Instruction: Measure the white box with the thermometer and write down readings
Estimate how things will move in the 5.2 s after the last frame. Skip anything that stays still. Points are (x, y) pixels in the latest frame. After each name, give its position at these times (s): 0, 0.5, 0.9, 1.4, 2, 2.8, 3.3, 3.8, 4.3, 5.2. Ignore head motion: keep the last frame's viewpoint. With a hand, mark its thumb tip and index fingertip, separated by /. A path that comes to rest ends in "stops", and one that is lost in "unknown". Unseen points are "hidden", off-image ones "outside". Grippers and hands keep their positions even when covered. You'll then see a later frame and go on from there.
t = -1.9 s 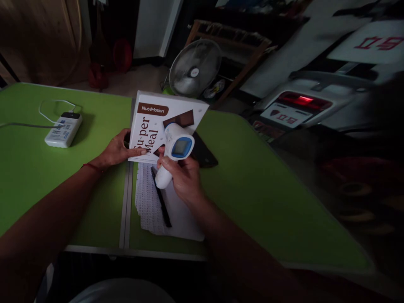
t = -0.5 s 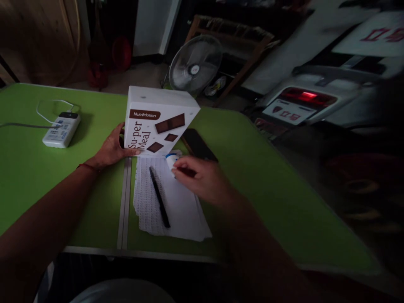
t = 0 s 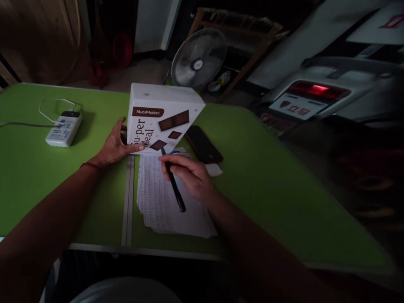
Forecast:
black pen: (174, 182) (165, 182) (163, 180) (185, 175) (184, 175) (183, 172) (180, 174) (182, 174) (182, 174) (187, 179)
left hand: (143, 149)/(131, 117) (145, 149)/(134, 125) (145, 143)/(134, 124) (145, 158)/(127, 117) (150, 165)/(122, 129) (148, 166)/(122, 130) (152, 166)/(122, 131) (143, 169)/(122, 130) (146, 168)/(121, 130) (150, 168)/(124, 129)
right hand: (165, 169)/(155, 163) (145, 176)/(151, 173) (144, 171)/(143, 173) (166, 155)/(152, 168) (155, 173)/(155, 170) (155, 173)/(155, 173) (154, 175)/(154, 175) (154, 174)/(155, 176) (155, 174)/(157, 176) (156, 175)/(159, 177)

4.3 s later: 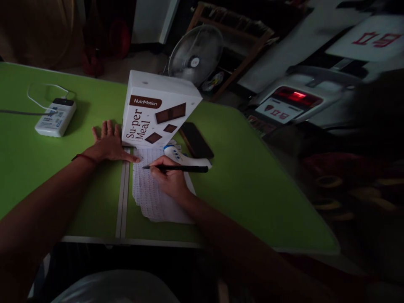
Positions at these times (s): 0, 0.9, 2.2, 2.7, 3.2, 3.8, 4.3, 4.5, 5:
white and blue infrared thermometer: (186, 160) (186, 160) (186, 160) (186, 160) (186, 160) (186, 160) (186, 160) (186, 160) (177, 159)
black pen: (176, 168) (180, 174) (180, 178) (179, 178) (180, 177) (175, 187) (162, 183) stops
right hand: (150, 168)/(152, 170) (151, 169)/(154, 171) (153, 171)/(154, 174) (152, 173)/(154, 176) (154, 175)/(156, 179) (157, 169)/(146, 167) (157, 167)/(144, 164) (169, 163)/(151, 156) (185, 163)/(173, 156)

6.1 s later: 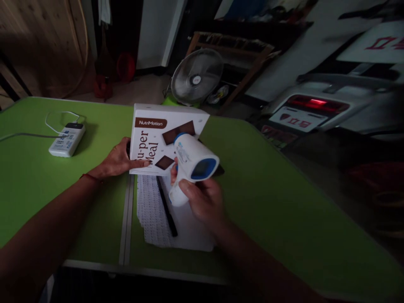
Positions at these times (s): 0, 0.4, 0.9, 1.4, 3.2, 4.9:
white Super Meal box: (165, 141) (163, 139) (163, 140) (164, 140) (161, 132) (161, 132)
white and blue infrared thermometer: (189, 167) (179, 163) (180, 164) (180, 162) (191, 182) (191, 182)
black pen: (166, 206) (166, 206) (166, 206) (166, 206) (171, 192) (189, 196)
left hand: (150, 164)/(140, 140) (150, 167)/(147, 147) (149, 167)/(142, 146) (149, 168)/(144, 146) (118, 125)/(106, 134) unknown
right hand: (172, 178)/(166, 173) (166, 171)/(163, 167) (169, 171)/(164, 169) (168, 171)/(164, 168) (169, 187)/(158, 178) (163, 188)/(161, 190)

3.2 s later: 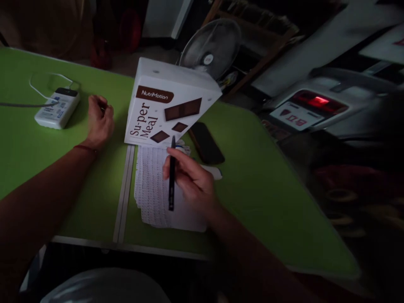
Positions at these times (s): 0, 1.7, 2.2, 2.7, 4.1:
black pen: (172, 174) (187, 180) (190, 179) stops
right hand: (170, 170)/(159, 159) (161, 171)/(159, 173) (162, 172)/(160, 174) (163, 172)/(162, 175) (164, 174)/(163, 178)

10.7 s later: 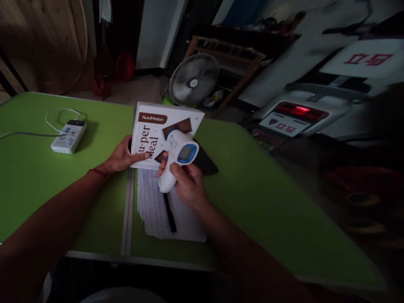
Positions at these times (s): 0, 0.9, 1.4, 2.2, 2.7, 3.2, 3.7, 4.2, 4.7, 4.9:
white and blue infrared thermometer: (177, 158) (180, 155) (185, 175) (189, 178) stops
black pen: (169, 207) (169, 207) (169, 207) (176, 187) (181, 185) (182, 184) (180, 184) (181, 185) stops
left hand: (152, 158)/(143, 142) (150, 156)/(139, 138) (147, 154)/(136, 135) (148, 174)/(126, 136) (150, 175)/(127, 137) (152, 173)/(127, 137) stops
right hand: (164, 163)/(161, 158) (165, 165)/(168, 164) (190, 182)/(184, 175) (170, 176)/(158, 172) (159, 174)/(155, 176) (158, 178)/(156, 178) (157, 179)/(156, 180) (157, 179)/(156, 180) stops

